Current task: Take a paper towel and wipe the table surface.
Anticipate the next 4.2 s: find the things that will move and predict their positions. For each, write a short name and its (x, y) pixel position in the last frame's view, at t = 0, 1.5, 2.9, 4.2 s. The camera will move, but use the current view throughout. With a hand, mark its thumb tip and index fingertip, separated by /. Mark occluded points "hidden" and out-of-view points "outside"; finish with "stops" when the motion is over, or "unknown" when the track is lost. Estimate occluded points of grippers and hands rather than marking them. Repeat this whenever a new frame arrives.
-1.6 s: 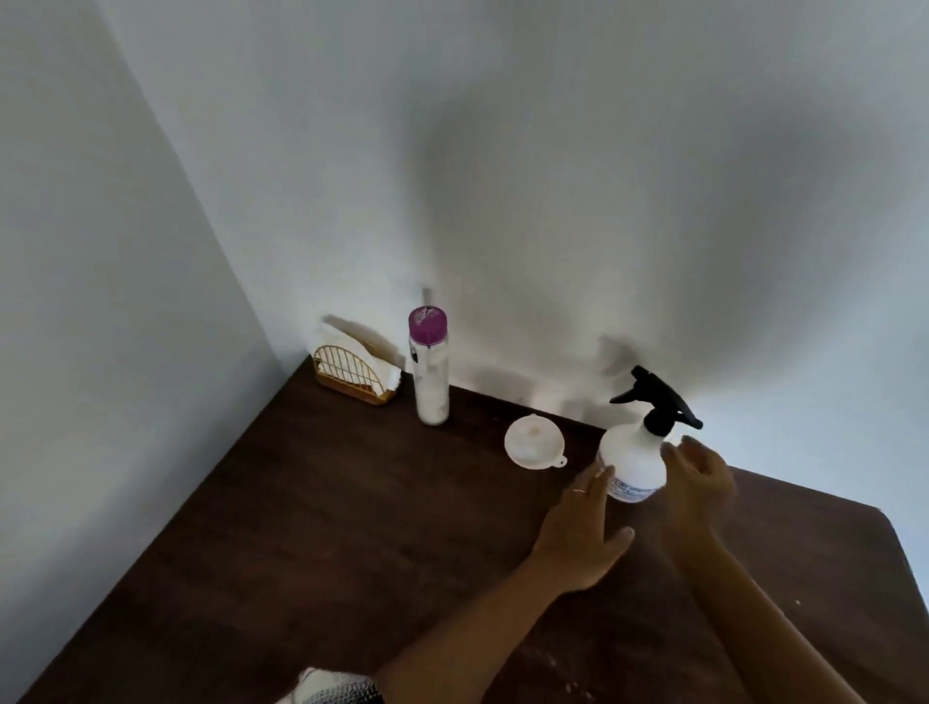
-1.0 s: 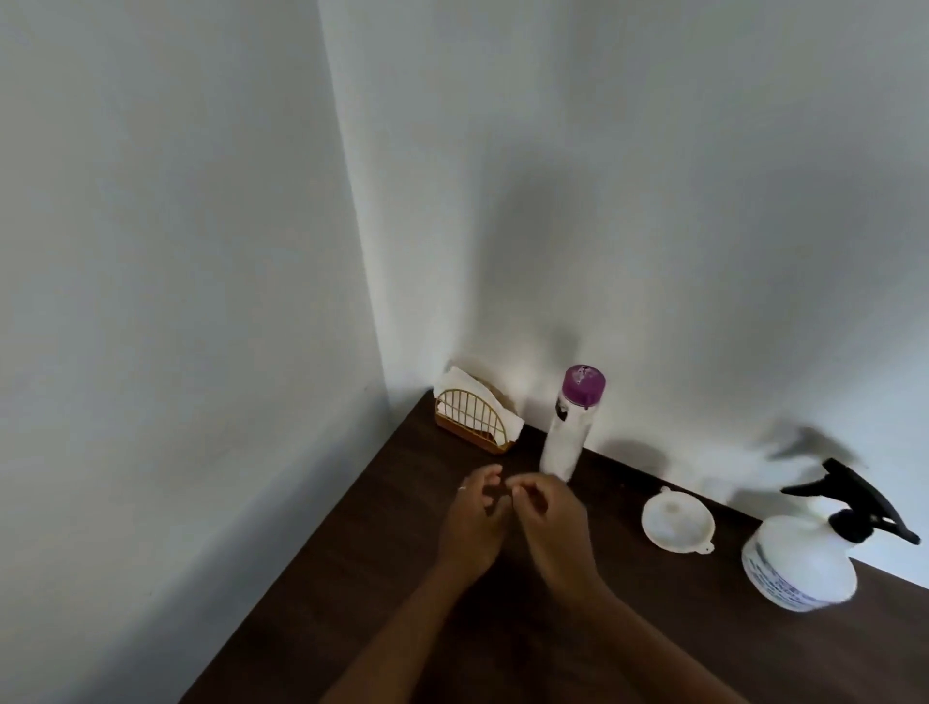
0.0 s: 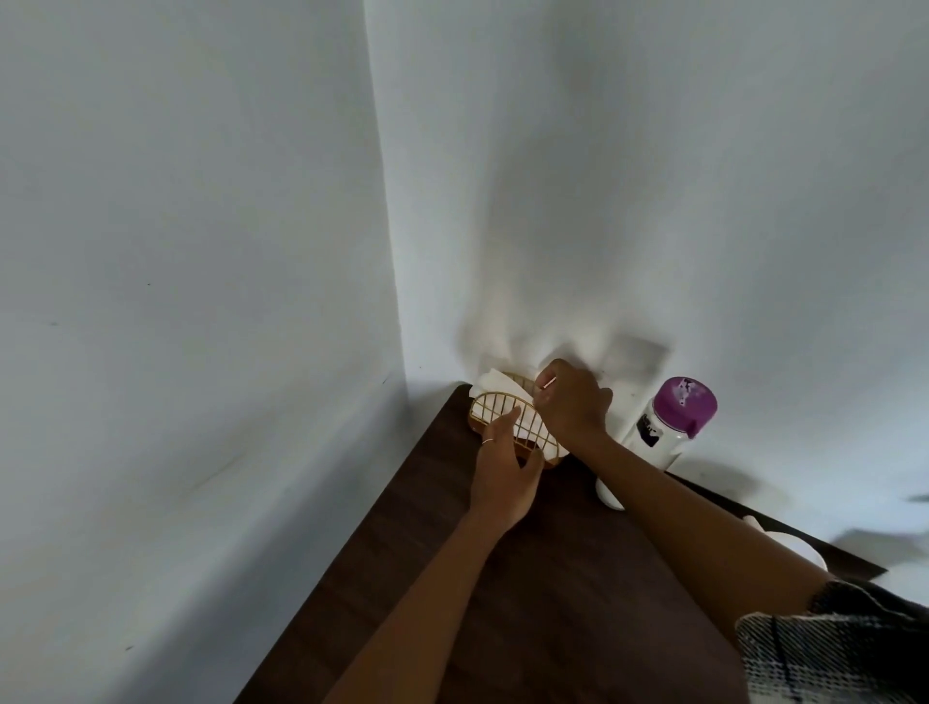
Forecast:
white paper towel: (520, 411) (529, 385) outside outside
left hand: (535, 447)/(518, 405) (516, 377)/(511, 369) outside outside
right hand: (549, 384)/(539, 384) (531, 351)/(534, 351) outside outside

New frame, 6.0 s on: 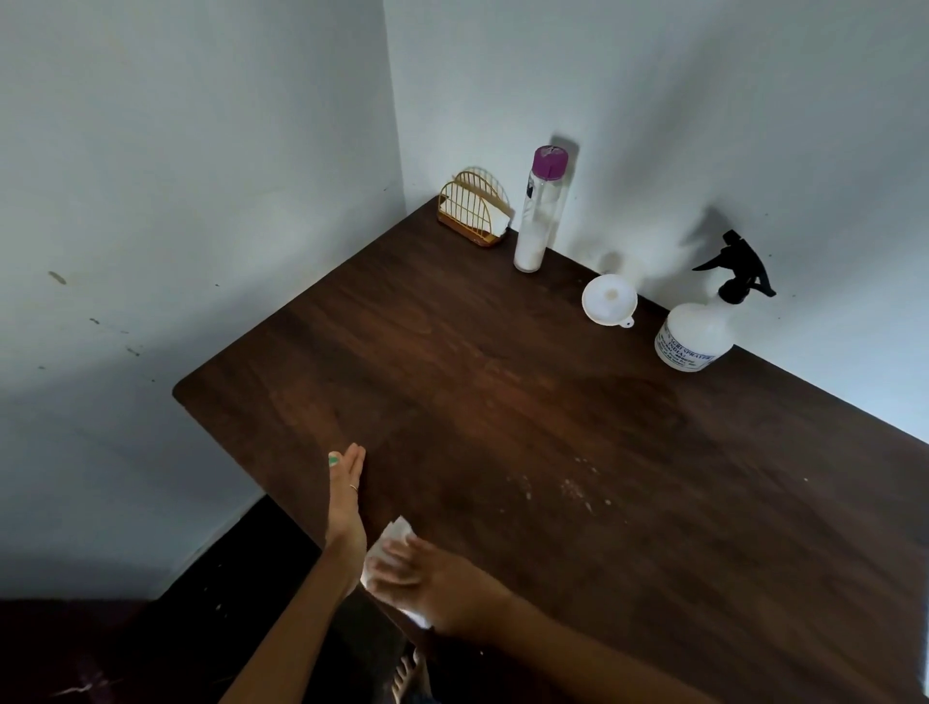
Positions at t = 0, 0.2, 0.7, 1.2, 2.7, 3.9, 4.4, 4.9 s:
white paper towel: (392, 566) (540, 444) (456, 519) (482, 532) (480, 560) (569, 468) (437, 606) (747, 491)
left hand: (333, 454)/(357, 443) (335, 455)/(360, 444) (334, 451)/(363, 442) (479, 495)/(491, 493) (472, 491)/(511, 560) (403, 481)/(402, 461) (405, 490)/(404, 468) (393, 492)/(395, 474)
right hand: (426, 570)/(406, 555) (523, 467)/(518, 438) (448, 549)/(432, 508) (490, 529)/(471, 510) (499, 592)/(477, 524) (561, 465)/(559, 442) (439, 619)/(428, 600) (747, 514)/(758, 489)

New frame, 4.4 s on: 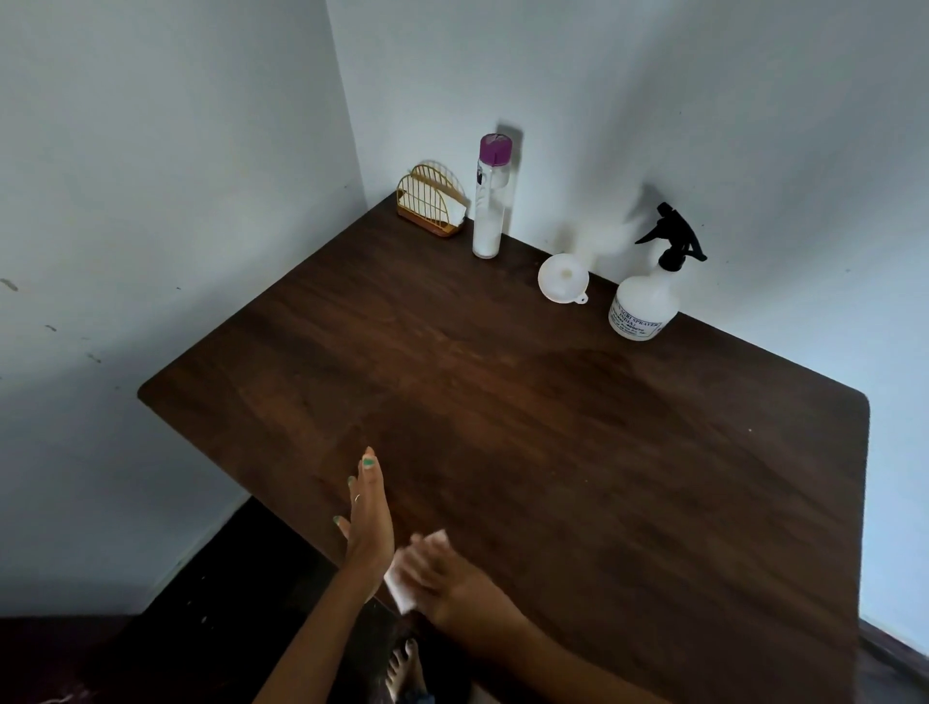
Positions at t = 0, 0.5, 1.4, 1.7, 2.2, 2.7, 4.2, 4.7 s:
white paper towel: (412, 570) (694, 442) (510, 477) (392, 576) (689, 409) (395, 471) (487, 510) (561, 460)
left hand: (372, 461)/(373, 445) (361, 464)/(364, 451) (324, 455)/(347, 453) (317, 453)/(340, 448) (339, 453)/(349, 450) (345, 452)/(372, 453) (482, 497)/(488, 489) (554, 448)/(546, 452)
right hand: (414, 581)/(404, 567) (694, 463)/(704, 440) (515, 518)/(502, 487) (408, 610)/(390, 586) (692, 436)/(687, 402) (418, 485)/(387, 456) (506, 507)/(488, 499) (569, 472)/(569, 450)

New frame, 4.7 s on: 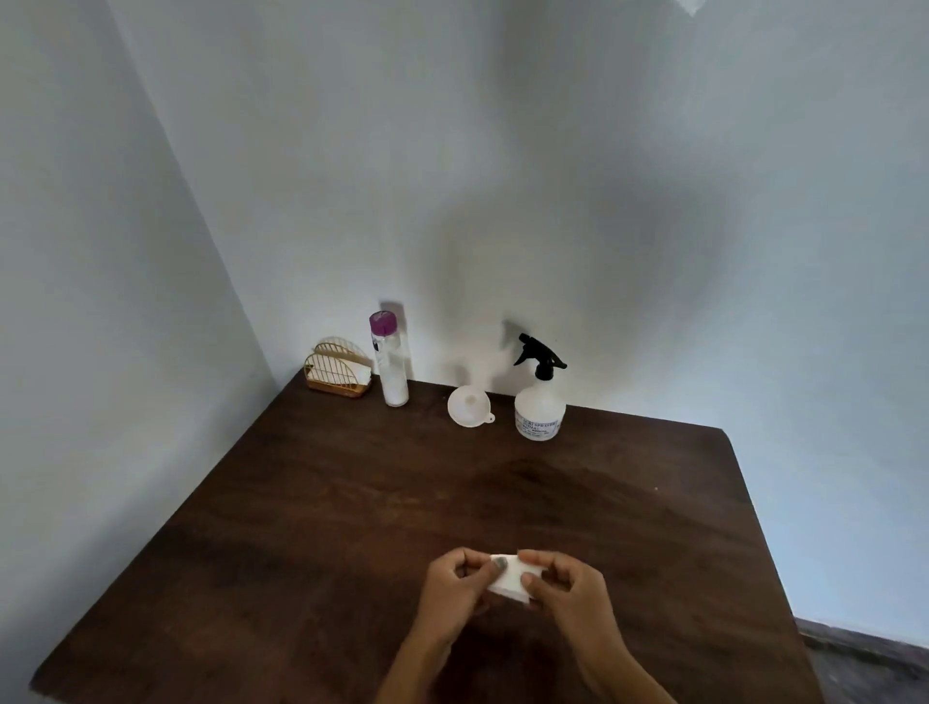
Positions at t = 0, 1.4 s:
white paper towel: (512, 576) (842, 614)
left hand: (503, 567)/(497, 574) (840, 629)/(813, 613)
right hand: (522, 586)/(515, 564) (862, 613)/(852, 606)

